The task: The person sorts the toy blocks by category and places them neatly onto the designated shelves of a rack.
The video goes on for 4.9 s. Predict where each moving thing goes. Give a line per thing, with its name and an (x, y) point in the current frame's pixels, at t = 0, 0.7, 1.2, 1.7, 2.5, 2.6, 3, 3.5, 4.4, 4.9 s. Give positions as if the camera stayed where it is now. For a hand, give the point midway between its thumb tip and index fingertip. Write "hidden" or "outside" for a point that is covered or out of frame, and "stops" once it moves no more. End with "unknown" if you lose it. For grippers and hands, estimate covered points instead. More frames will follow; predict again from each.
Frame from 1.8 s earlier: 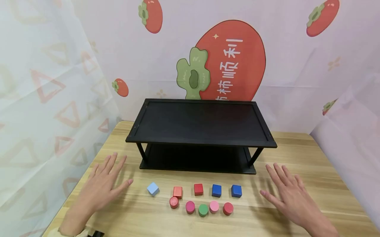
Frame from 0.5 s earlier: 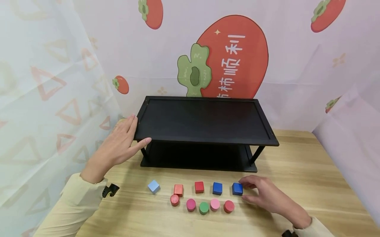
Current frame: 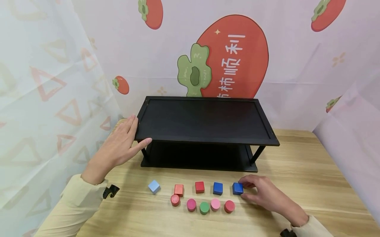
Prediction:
dark blue cube: (238, 188) (230, 175) (204, 164) (175, 157) (156, 155) stops
right hand: (240, 192) (233, 177) (206, 165) (177, 158) (157, 156) (157, 157) (160, 155) (174, 171) (178, 195) (179, 187)

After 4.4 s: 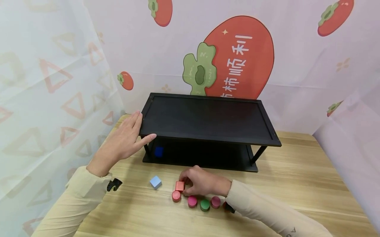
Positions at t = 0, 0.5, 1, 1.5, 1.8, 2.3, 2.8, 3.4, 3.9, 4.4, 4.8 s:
orange cube: (180, 186) (180, 180) (178, 162) (176, 154) stops
red cube: (201, 185) (201, 185) (201, 185) (201, 185) (201, 185) (201, 185) (201, 185) (201, 185) (201, 185) (201, 184) (201, 176)
right hand: (180, 191) (181, 183) (179, 165) (177, 157) (179, 156) (180, 157) (181, 155) (193, 172) (200, 185) (202, 188) (201, 178)

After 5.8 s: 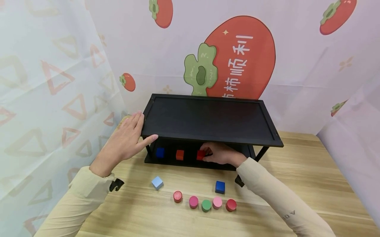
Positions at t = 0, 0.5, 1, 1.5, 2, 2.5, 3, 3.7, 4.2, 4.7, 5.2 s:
dark blue cube: (220, 187) (220, 187) (220, 187) (220, 187) (220, 187) (220, 187) (220, 185) (220, 161) (219, 158) stops
right hand: (202, 157) (201, 158) (201, 158) (207, 160) (218, 176) (221, 188) (221, 187) (222, 161) (220, 157) stops

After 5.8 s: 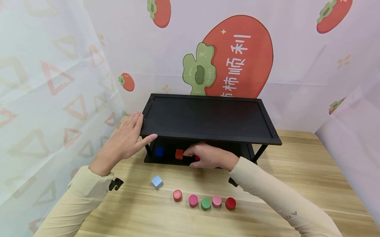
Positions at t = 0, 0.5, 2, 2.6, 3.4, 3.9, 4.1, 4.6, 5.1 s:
light blue cube: (157, 182) (157, 182) (183, 169) (217, 161) (235, 157) stops
right hand: (187, 162) (162, 175) (185, 170) (220, 163) (239, 159) stops

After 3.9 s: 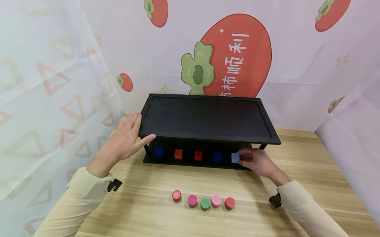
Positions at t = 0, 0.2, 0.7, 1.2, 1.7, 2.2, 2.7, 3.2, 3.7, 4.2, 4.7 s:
red cylinder block: (230, 203) (230, 203) (230, 203) (230, 203) (230, 203) (230, 203) (230, 203) (230, 203) (228, 198) (210, 184) (188, 154)
right hand: (239, 159) (239, 159) (239, 159) (239, 159) (240, 165) (237, 191) (231, 205) (229, 207) (227, 203) (210, 187) (187, 157)

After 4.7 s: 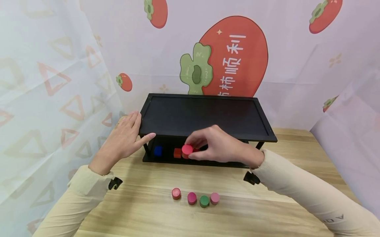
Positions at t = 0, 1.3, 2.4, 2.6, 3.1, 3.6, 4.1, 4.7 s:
red cylinder block: (187, 151) (150, 121) stops
light pink cylinder block: (214, 198) (214, 198) (214, 198) (214, 198) (214, 198) (214, 198) (214, 197) (212, 178)
right hand: (187, 154) (150, 122) (159, 124) (171, 136) (203, 176) (213, 195) (213, 202) (210, 181)

